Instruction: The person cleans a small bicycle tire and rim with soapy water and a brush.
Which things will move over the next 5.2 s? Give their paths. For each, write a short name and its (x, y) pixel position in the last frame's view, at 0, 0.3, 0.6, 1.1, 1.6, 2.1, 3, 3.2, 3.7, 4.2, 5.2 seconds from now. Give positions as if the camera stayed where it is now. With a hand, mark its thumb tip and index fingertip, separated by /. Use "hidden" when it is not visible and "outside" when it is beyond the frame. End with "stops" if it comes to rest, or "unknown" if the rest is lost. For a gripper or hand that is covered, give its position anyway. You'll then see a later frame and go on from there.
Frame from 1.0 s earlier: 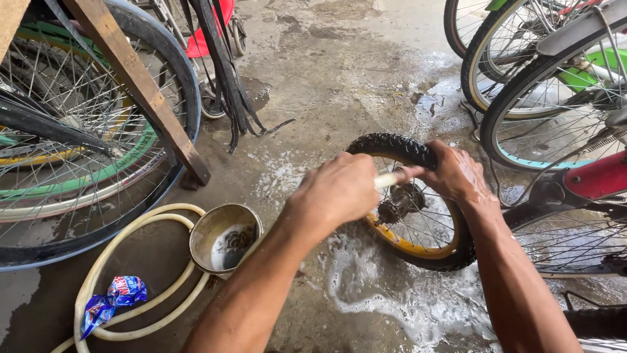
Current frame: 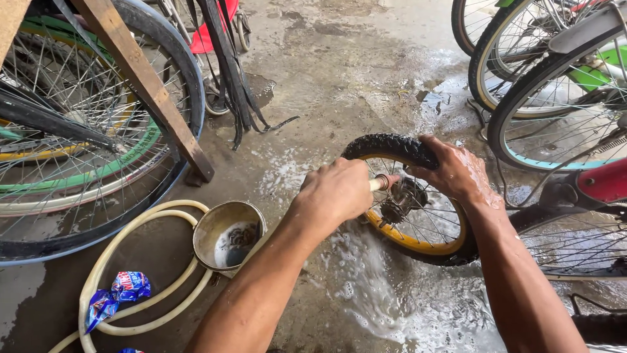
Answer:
small yellow-rimmed bicycle wheel: (409, 200) (409, 200) (408, 198) (408, 199) (407, 202) (406, 201) (408, 199) (408, 198) (395, 193) (376, 179) (349, 212)
cream water hose with nozzle: (376, 183) (384, 191) (405, 192) (372, 166) (323, 168) (345, 164) (390, 198) (402, 193) (331, 161) (331, 165) (315, 199)
left hand: (368, 193)/(355, 192) (362, 198)/(358, 196) (378, 201)/(377, 200) (349, 180)/(350, 183) (330, 166)/(305, 182) (328, 170)/(321, 187) (367, 202)/(368, 209) (376, 200)/(385, 201) (310, 170)/(313, 174) (309, 171)/(323, 160) (306, 208)/(308, 208)
right hand: (409, 172)/(421, 138) (410, 172)/(421, 137) (407, 167)/(420, 134) (407, 167)/(413, 137) (407, 172)/(412, 139) (407, 171)/(414, 137) (413, 174)/(424, 141) (409, 166)/(425, 141) (393, 161)/(392, 137) (368, 152)/(371, 135) (346, 247)/(360, 245)

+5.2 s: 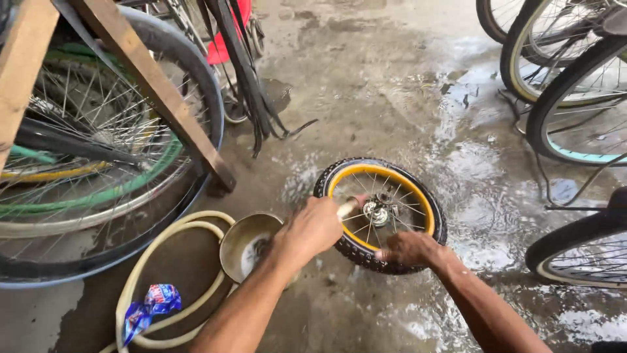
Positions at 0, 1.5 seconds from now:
cream water hose with nozzle: (346, 208) (408, 292)
left hand: (337, 219)/(338, 217) (394, 307)/(397, 285)
right hand: (378, 253)/(393, 250) (424, 256)/(443, 262)

